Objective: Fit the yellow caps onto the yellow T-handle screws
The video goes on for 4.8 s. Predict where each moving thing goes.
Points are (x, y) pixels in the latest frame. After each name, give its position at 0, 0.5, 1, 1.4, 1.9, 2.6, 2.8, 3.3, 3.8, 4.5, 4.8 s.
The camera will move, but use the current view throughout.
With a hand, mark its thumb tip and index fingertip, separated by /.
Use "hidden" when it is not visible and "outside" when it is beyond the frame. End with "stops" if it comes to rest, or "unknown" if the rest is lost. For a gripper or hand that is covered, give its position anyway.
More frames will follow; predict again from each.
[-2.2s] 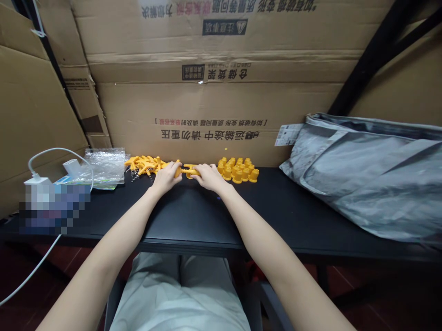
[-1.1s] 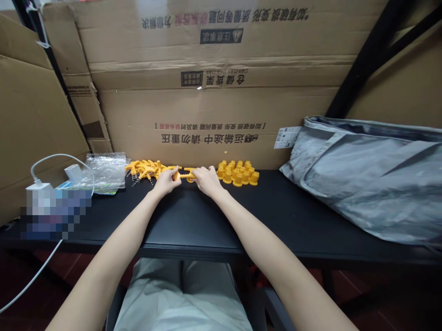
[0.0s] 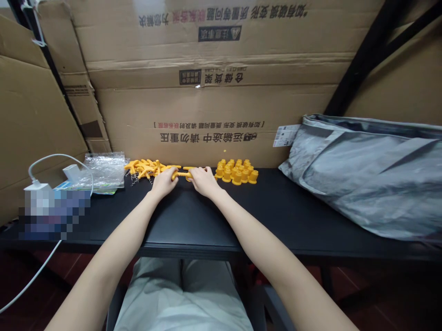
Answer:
yellow cap: (189, 175) (189, 175) (189, 175) (188, 177) (189, 178) (190, 177) (189, 176) (189, 176) (188, 178) (205, 170) (219, 172)
left hand: (176, 177)/(179, 170) (177, 178)/(180, 169) (176, 179)/(180, 171) (175, 181)/(178, 177) (177, 179)/(181, 172) (176, 180)/(179, 176) (176, 180)/(178, 176) (180, 183)/(181, 185) (176, 179)/(178, 175) (179, 179)/(177, 182) (178, 178)/(176, 179)
right hand: (189, 178)/(189, 174) (191, 178)/(190, 176) (192, 176)/(190, 175) (190, 176)/(188, 177) (190, 181)/(189, 176) (192, 181)/(190, 179) (192, 178)/(190, 178) (192, 172)/(190, 173) (189, 181)/(189, 179) (206, 172)/(204, 169) (220, 174)/(221, 170)

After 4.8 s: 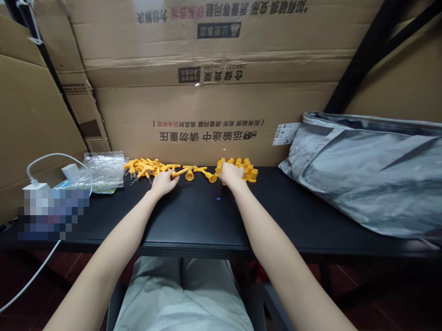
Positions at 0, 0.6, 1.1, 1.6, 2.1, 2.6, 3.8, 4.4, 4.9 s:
yellow T-handle screw: (177, 173) (174, 170) (167, 164) (150, 163) hidden hidden hidden hidden hidden
yellow T-handle screw: (189, 167) (189, 167) (189, 167) (188, 171) (188, 173) (180, 164) (180, 173) (178, 171) (170, 166)
left hand: (178, 177)/(176, 179) (178, 174)/(175, 178) (171, 161)/(170, 165) (154, 160)/(153, 162) (162, 173)/(160, 161) (176, 173)/(175, 159) (179, 176)/(180, 170) (175, 175)/(178, 167) (168, 170)/(169, 162)
right hand: (219, 173)/(221, 168) (226, 171)/(226, 165) (193, 180)/(190, 172) (189, 180)/(189, 178) (193, 182)/(194, 176) (195, 171)/(191, 163) (192, 178)/(190, 174) (188, 177)/(189, 175) (196, 172)/(193, 168)

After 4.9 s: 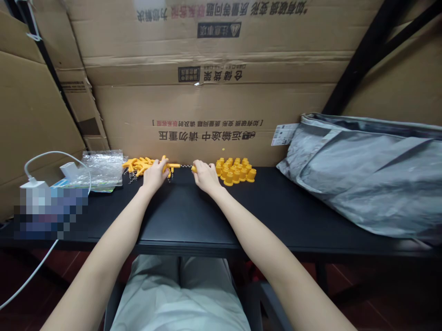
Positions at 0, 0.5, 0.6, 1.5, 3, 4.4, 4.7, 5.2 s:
yellow T-handle screw: (169, 165) (143, 164) (144, 164) hidden hidden hidden hidden hidden
yellow T-handle screw: hidden hidden hidden (196, 169) (195, 169) (181, 174) stops
left hand: (167, 169)/(168, 162) (146, 169)/(150, 164) (146, 171)/(150, 166) (156, 170)/(153, 166) (184, 186)/(191, 179) (180, 177)/(182, 170) stops
right hand: (195, 171)/(192, 167) (194, 176)/(194, 172) (195, 176)/(195, 172) (201, 165)/(202, 169) (199, 173)/(198, 173) (193, 178)/(192, 174) stops

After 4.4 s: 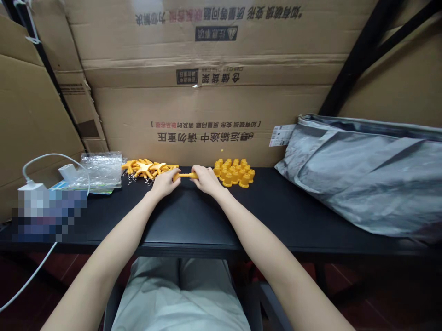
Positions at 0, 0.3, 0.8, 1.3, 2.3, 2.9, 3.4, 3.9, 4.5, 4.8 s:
yellow T-handle screw: (180, 176) (180, 178) (179, 176) (179, 176) (143, 161) (143, 163) hidden hidden hidden hidden
yellow cap: (193, 176) (193, 179) (192, 176) (193, 175) (194, 176) (194, 177) (209, 172) (215, 171) hidden hidden
left hand: (179, 179)/(181, 171) (178, 180)/(180, 173) (177, 180)/(179, 173) (177, 179)/(178, 173) (149, 169)/(149, 163) (153, 171)/(151, 163) (158, 170)/(156, 163) (162, 172)/(160, 165) (153, 168)/(156, 161) (145, 174)/(151, 166)
right hand: (192, 179)/(191, 175) (190, 181)/(191, 179) (191, 180)/(191, 176) (192, 179)/(191, 174) (192, 180)/(192, 176) (192, 181)/(192, 178) (207, 174)/(209, 173) (213, 173)/(215, 168) (211, 169)/(211, 170) (218, 176)/(216, 170)

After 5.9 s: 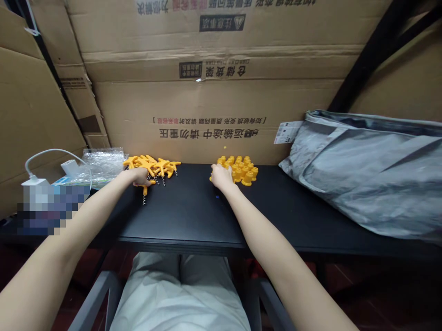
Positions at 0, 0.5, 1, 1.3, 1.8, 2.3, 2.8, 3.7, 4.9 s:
yellow T-handle screw: (145, 187) (159, 188) (166, 181) (173, 174) (174, 173) (175, 171) (179, 172) (176, 174) (175, 173)
yellow cap: (212, 178) (208, 173) (204, 173) (200, 174) (196, 173) (198, 173) (196, 174) (193, 173) (193, 172)
left hand: (151, 186)/(144, 186) (158, 183)/(154, 181) (159, 182)/(161, 179) (166, 175)/(169, 172) (168, 177)/(170, 172) (171, 174)/(173, 169) (175, 176)/(176, 171) stops
right hand: (215, 174)/(211, 169) (203, 178)/(207, 173) (204, 178)/(204, 175) (205, 178)/(201, 174) (198, 178)/(196, 173) (201, 177)/(197, 173) (200, 178)/(197, 173) (193, 179)/(193, 170) (195, 163)/(199, 178)

